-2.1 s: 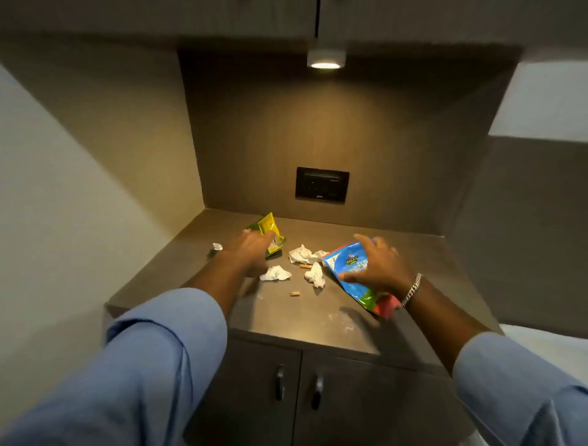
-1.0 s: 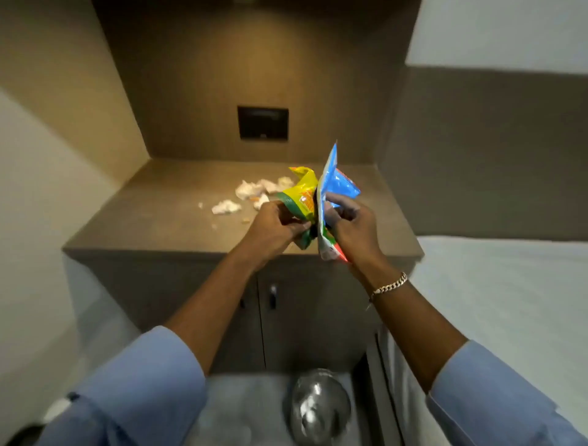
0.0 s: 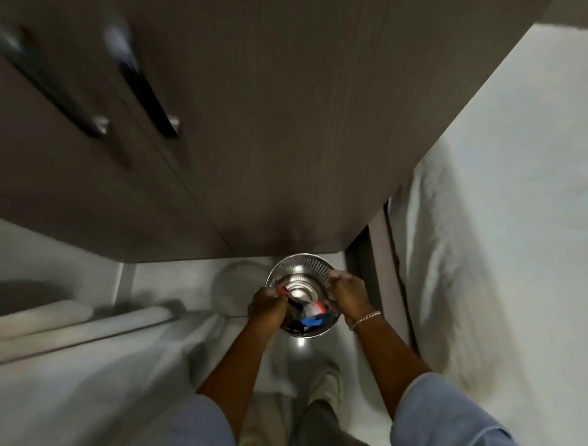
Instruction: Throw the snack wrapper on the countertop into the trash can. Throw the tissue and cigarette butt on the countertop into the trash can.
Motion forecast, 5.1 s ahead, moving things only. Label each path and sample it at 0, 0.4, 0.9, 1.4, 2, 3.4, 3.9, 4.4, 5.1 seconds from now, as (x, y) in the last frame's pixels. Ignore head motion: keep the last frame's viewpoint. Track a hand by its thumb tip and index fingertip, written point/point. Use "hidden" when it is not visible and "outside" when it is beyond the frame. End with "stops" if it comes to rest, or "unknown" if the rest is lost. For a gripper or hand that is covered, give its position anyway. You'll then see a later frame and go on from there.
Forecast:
yellow-green snack wrapper: (285, 309) (271, 317) stops
bunch of crumpled white tissues: outside outside outside outside hidden (307, 285) stops
single crumpled white tissue: outside outside outside outside outside outside outside (231, 51) (325, 269)
left hand: (287, 295)/(292, 297) (221, 7)/(247, 13) outside outside unknown
right hand: (330, 280)/(321, 281) outside outside outside unknown

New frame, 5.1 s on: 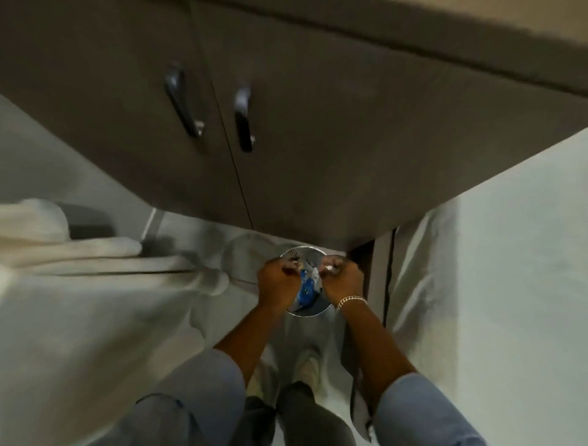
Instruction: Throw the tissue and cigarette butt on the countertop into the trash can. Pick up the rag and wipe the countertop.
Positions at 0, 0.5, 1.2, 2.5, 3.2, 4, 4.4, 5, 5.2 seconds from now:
green rag: outside outside outside (317, 283) outside outside outside outside outside
metal mesh trash can: (305, 280) (305, 280) (305, 280) (281, 281) outside outside (24, 141) (263, 146) (303, 132)
left hand: (295, 269)/(300, 270) (159, 286)/(172, 276) outside (258, 272)/(252, 281) outside outside outside (174, 176)/(163, 165) (200, 184)/(176, 160)
right hand: (324, 268)/(320, 267) (219, 274)/(219, 262) outside (317, 296)/(315, 287) outside outside (101, 67)/outside outside outside

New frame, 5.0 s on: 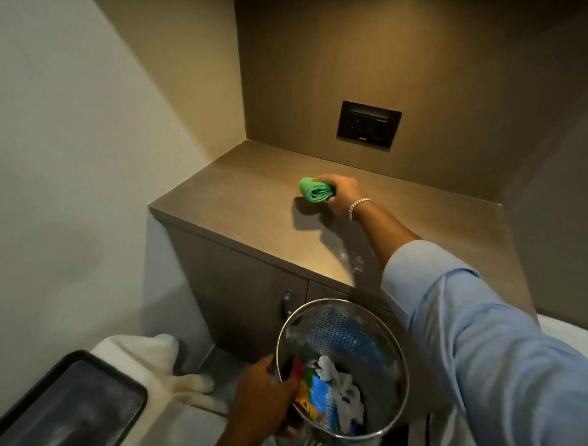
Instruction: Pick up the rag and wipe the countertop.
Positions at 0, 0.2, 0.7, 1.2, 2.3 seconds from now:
green rag: (316, 190) (312, 232) (353, 322) outside outside
metal mesh trash can: (342, 371) (363, 372) (388, 424) outside hidden
left hand: (300, 371)/(299, 367) (311, 377)/(309, 371) (338, 393)/(334, 395) outside outside
right hand: (329, 205)/(317, 186) (330, 230)/(309, 222) (377, 344)/(346, 313) outside (47, 437)/(59, 409)

